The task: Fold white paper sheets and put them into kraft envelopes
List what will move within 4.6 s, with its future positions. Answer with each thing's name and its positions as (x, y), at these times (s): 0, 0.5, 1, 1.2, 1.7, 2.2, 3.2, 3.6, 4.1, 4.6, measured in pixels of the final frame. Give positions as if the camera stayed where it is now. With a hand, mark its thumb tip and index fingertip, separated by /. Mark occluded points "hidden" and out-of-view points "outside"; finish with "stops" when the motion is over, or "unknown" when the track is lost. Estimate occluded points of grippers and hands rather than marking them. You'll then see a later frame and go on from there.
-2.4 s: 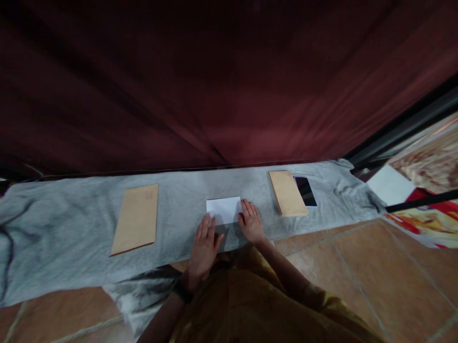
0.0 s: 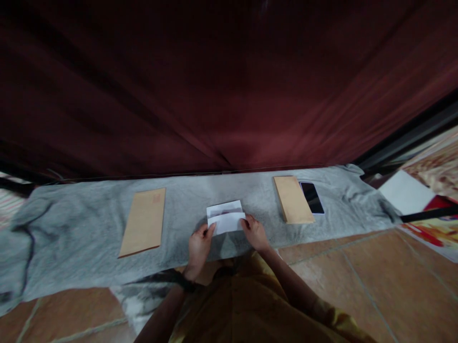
left hand: (215, 226)/(215, 231) (220, 248)/(223, 241) (214, 223)/(213, 228) (214, 221)/(212, 226) (211, 219)/(206, 223) (210, 218)/(205, 220) (209, 219)/(204, 221) (232, 239)/(228, 223) stops
right hand: (242, 221)/(240, 222) (241, 235)/(239, 235) (240, 220)/(238, 221) (240, 219)/(239, 218) (240, 215)/(242, 216) (238, 213)/(241, 213) (237, 212)/(241, 213) (238, 212)/(241, 213) (238, 212)/(242, 213) (233, 218)/(229, 210)

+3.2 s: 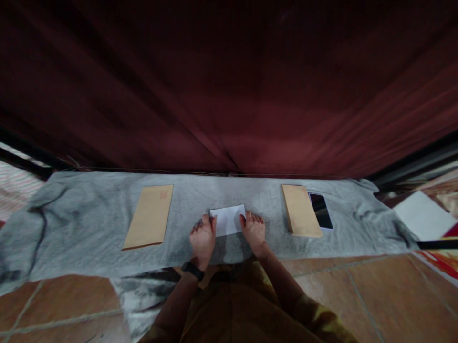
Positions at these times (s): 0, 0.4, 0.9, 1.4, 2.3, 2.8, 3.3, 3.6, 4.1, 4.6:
left hand: (214, 221)/(208, 222) (235, 245)/(232, 227) (235, 247)/(232, 227) (235, 246)/(232, 227) (222, 227)/(217, 213) (224, 227)/(216, 212) (220, 227)/(214, 213) (212, 228)/(207, 214) (223, 244)/(222, 227) (223, 245)/(221, 227)
right hand: (243, 217)/(246, 218) (243, 217)/(246, 218) (244, 217)/(247, 218) (238, 223)/(235, 214) (230, 229)/(229, 215) (239, 221)/(238, 209) (230, 228)/(228, 215) (230, 228)/(228, 215) (230, 225)/(228, 214) (234, 211)/(231, 209)

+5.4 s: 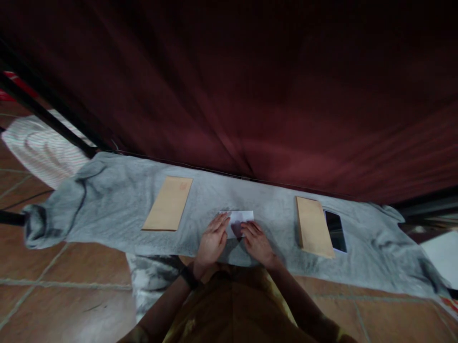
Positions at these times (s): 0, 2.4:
right hand: (247, 237)/(238, 234) (238, 227)/(240, 215)

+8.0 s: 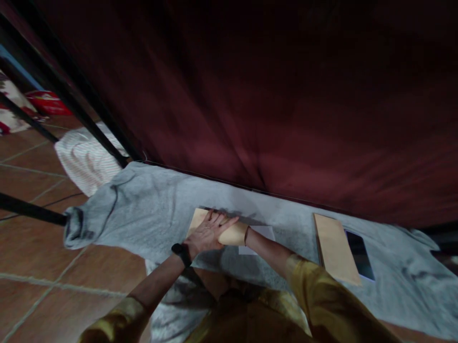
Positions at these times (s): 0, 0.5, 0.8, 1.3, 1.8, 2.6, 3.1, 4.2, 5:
white paper sheet: (258, 238) (258, 238) (258, 238) (258, 239) (257, 239) (272, 240) (270, 238) (273, 240) (269, 239)
left hand: (223, 244)/(238, 217) (223, 241)/(235, 216) (223, 240)/(234, 214) (219, 237)/(230, 211) (216, 238)/(227, 213) (217, 246)/(227, 217) (219, 246)/(232, 218) (224, 237)/(243, 217) (224, 241)/(240, 215)

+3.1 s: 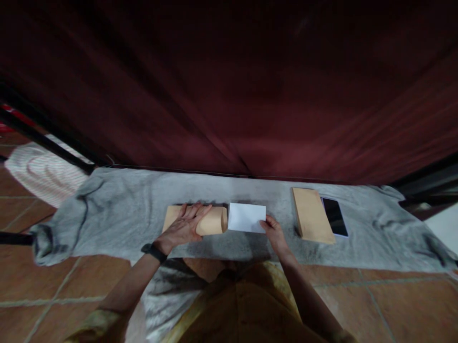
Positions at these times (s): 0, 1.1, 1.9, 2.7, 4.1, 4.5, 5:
white paper sheet: (247, 218) (250, 220) (246, 220) (243, 219) hidden (239, 215) (236, 217)
kraft envelope: (196, 220) (198, 215) (197, 217) hidden (203, 214) (205, 216) (207, 215)
left hand: (200, 235)/(210, 207) (204, 226)/(219, 203) (205, 230)/(216, 203) unknown
right hand: (260, 222)/(259, 220) (263, 223)/(261, 220) (260, 225)/(257, 221) (261, 224)/(261, 229) unknown

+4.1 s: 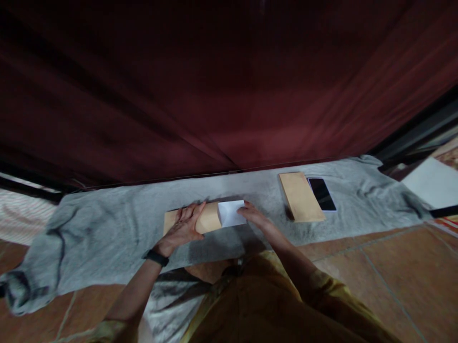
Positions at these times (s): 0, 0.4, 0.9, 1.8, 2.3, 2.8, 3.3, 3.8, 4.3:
kraft envelope: (192, 221) (194, 222) (197, 221) (200, 221) (200, 219) (224, 201) (228, 205) stops
left hand: (201, 236)/(204, 203) (202, 236)/(206, 204) (204, 237)/(209, 204) (207, 235)/(211, 203) (206, 234)/(211, 203) (222, 225)/(212, 214) (227, 226)/(222, 221) (221, 230)/(217, 223) (224, 233)/(227, 228)

